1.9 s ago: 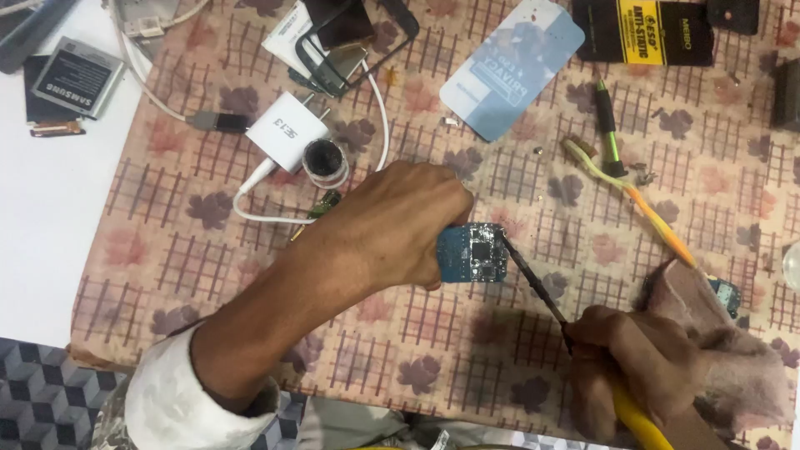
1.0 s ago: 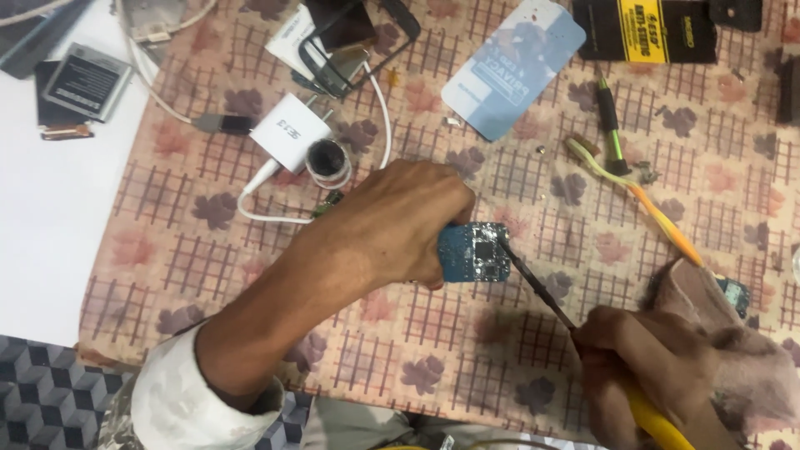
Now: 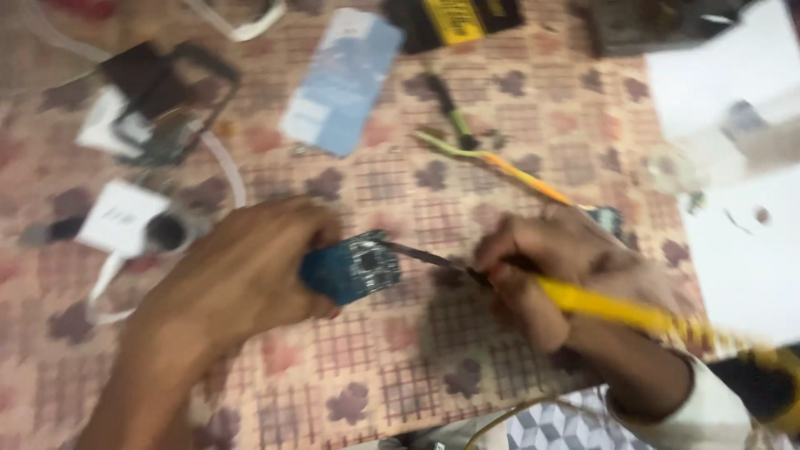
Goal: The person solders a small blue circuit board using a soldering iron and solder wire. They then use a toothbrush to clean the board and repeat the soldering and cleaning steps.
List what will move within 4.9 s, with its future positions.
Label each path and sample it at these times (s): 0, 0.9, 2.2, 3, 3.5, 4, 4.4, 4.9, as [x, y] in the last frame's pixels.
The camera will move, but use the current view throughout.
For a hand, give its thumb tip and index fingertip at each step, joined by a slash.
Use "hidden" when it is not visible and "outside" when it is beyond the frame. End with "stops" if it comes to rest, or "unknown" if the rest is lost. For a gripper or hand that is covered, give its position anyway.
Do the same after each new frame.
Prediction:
small blue circuit board: [349, 269] [354, 263] [336, 241] [351, 241] [362, 234] [366, 267] [335, 265] [332, 279]
yellow soldering iron: [550, 291] [594, 189] [557, 200] [574, 195] [594, 183] [633, 166] [629, 167] [622, 176]
left hand: [331, 318]/[331, 266] [323, 316]/[321, 268] [312, 288]/[311, 248] [320, 285]/[328, 210] [330, 286]/[340, 200] [297, 334]/[388, 229] [258, 340]/[364, 238] [257, 352]/[376, 254]
right hand: [509, 275]/[497, 271] [607, 150]/[582, 164] [559, 186]/[533, 201] [587, 167]/[549, 189] [610, 150]/[574, 171] [643, 127]/[618, 170] [637, 135]/[603, 155] [633, 139]/[599, 152]

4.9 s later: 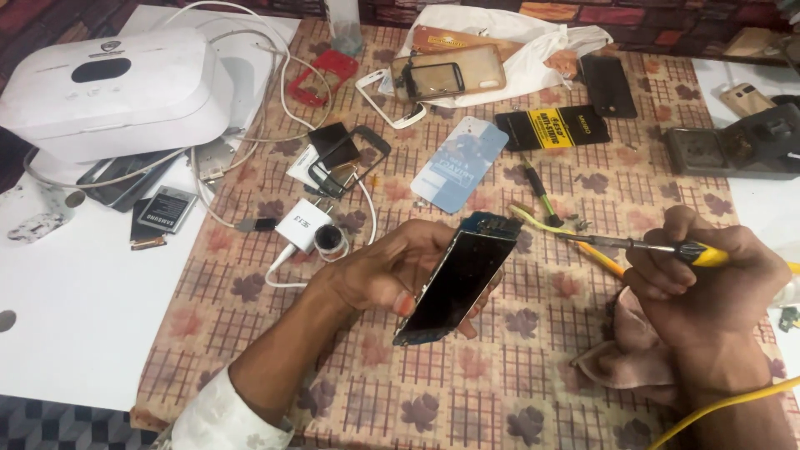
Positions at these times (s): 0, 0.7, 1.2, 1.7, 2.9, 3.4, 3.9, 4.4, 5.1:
small blue circuit board: [459, 280] [463, 282] [451, 322] [452, 327] [451, 325] [452, 324] [451, 326] [451, 331] [451, 334]
yellow soldering iron: [706, 255] [647, 304] [625, 306] [639, 432] outside outside outside outside outside
left hand: [408, 311]/[488, 275] [433, 313]/[441, 260] [418, 332]/[460, 300] [416, 335]/[455, 306] [418, 338]/[457, 301] [419, 332]/[459, 301] [415, 332]/[457, 299] [418, 325]/[460, 305] [415, 325]/[458, 309]
right hand: [715, 225]/[683, 233] [633, 283]/[629, 278] [621, 277]/[610, 290] [609, 388]/[611, 388] [596, 418]/[578, 401] [582, 427]/[568, 401] [591, 421]/[572, 403] [568, 449]/[556, 428] outside/[548, 449]

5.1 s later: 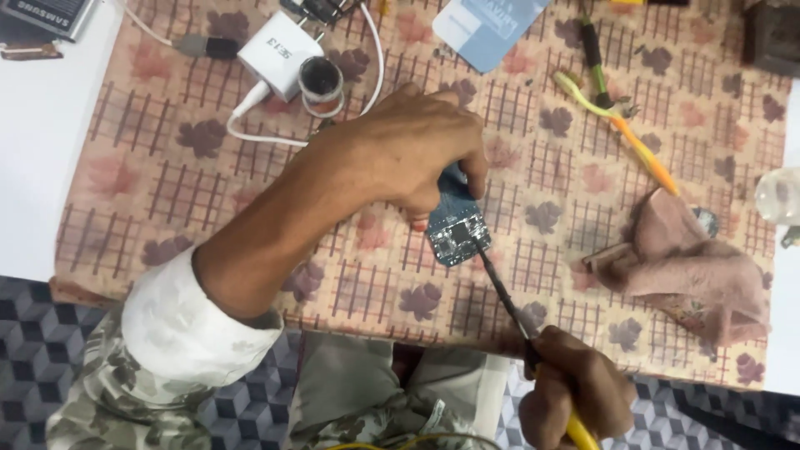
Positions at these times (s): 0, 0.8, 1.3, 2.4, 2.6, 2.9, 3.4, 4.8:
small blue circuit board: [456, 220] [457, 216] [457, 214] [454, 213] [473, 199] [481, 184] stops
yellow soldering iron: [564, 410] [563, 398] [560, 383] [588, 393] [656, 382] [592, 323] [547, 316] [545, 322]
left hand: [415, 205]/[469, 192] [420, 218]/[470, 194] [419, 217]/[468, 200] [411, 219]/[467, 188] [434, 227]/[452, 171] [475, 233]/[457, 135] [463, 233]/[458, 147] [467, 226]/[461, 140]
right hand: [560, 349]/[544, 344] [554, 349]/[540, 341] [553, 344]/[540, 324] [574, 345]/[560, 330] [634, 340]/[623, 327] [582, 281]/[580, 275] [538, 276]/[534, 271] [536, 279]/[529, 277]

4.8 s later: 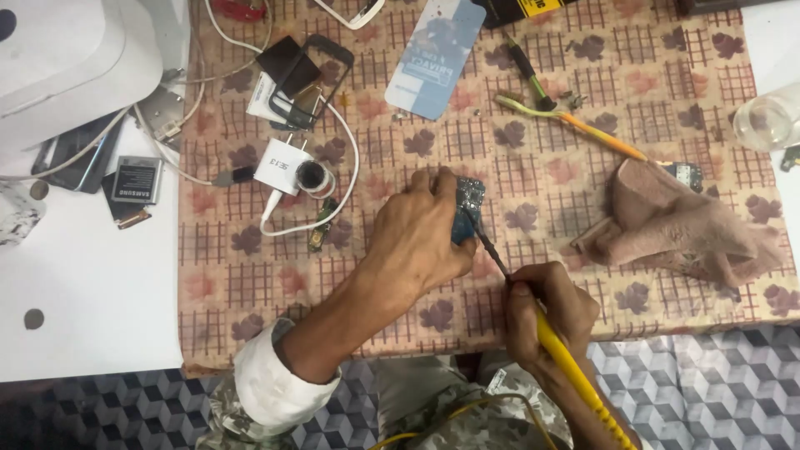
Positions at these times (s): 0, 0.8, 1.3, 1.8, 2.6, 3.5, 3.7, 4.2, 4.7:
small blue circuit board: [465, 211] [464, 211] [467, 211] [468, 209] [464, 209] [467, 211] [462, 210] [454, 223] [453, 219]
yellow soldering iron: [544, 325] [541, 320] [553, 315] [559, 308] [573, 313] [530, 303] [603, 299] [568, 370] [565, 354]
left hand: [464, 251]/[438, 181] [464, 250]/[439, 175] [466, 252]/[441, 179] [467, 252]/[441, 177] [463, 248]/[437, 182] [466, 244]/[445, 179] [442, 253]/[449, 172] [436, 251]/[435, 211] [440, 256]/[430, 205]
right hand: [526, 288]/[521, 286] [528, 287]/[522, 287] [538, 277]/[531, 279] [541, 274]/[531, 275] [552, 286]/[544, 283] [520, 263]/[512, 264] [564, 263]/[556, 259] [553, 328]/[543, 316] [548, 311]/[539, 306]

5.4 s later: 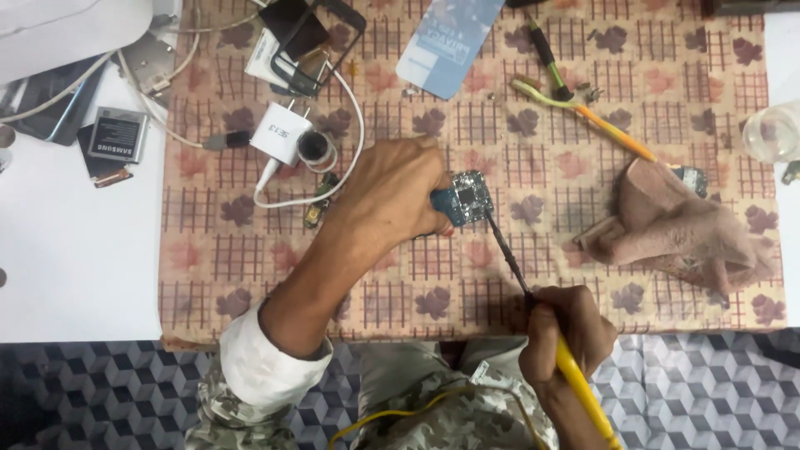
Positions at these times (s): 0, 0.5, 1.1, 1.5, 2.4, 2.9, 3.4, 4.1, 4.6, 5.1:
yellow soldering iron: [561, 352] [566, 347] [565, 333] [573, 327] [581, 328] [714, 80] [674, 86] [684, 84] [648, 113] [634, 123]
left hand: [443, 232]/[435, 179] [444, 228]/[434, 180] [438, 229]/[434, 184] [439, 230]/[435, 183] [444, 230]/[436, 186] [447, 238]/[441, 183] [456, 232]/[444, 153] [445, 221]/[449, 161] stops
right hand: [551, 297]/[543, 289] [555, 286]/[545, 283] [552, 286]/[548, 274] [562, 281]/[554, 277] [562, 270]/[549, 274] [732, 41]/[693, 64] [633, 80]/[616, 93] [673, 55]/[652, 91] [604, 122]/[601, 125] [589, 129]/[592, 139]

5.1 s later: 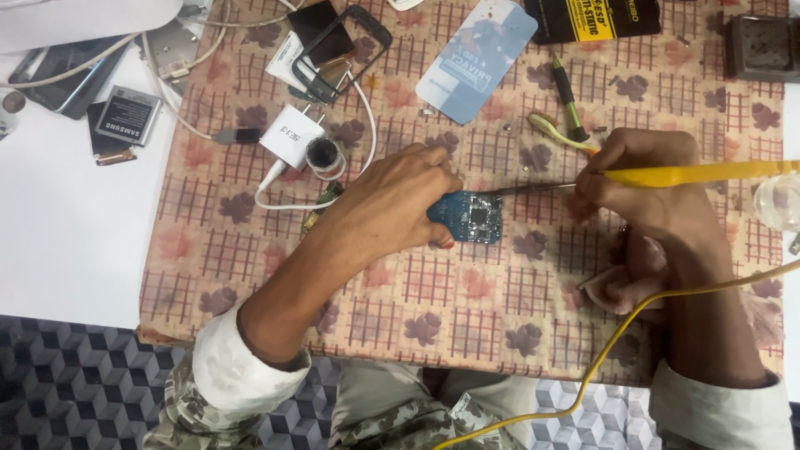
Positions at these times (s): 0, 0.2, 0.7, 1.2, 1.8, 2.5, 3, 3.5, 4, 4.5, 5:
yellow soldering iron: [629, 177] [633, 178] [633, 184] [626, 181] [630, 182] [608, 189] [630, 186] [623, 186] [625, 187] [617, 194] [618, 193]
left hand: [443, 249]/[451, 196] [444, 249]/[451, 191] [445, 245]/[452, 189] [443, 246]/[451, 193] [445, 245]/[448, 189] [435, 232]/[443, 192] [445, 246]/[446, 196] [440, 250]/[444, 203] stops
right hand: [587, 178]/[589, 187] [590, 178]/[594, 189] [589, 183]/[594, 194] [586, 187]/[591, 190] [582, 183]/[587, 190] [582, 202]/[579, 201] [584, 187]/[589, 191] [578, 187]/[579, 187] [580, 190]/[581, 190] [580, 197]/[577, 197] [578, 195]/[578, 196]

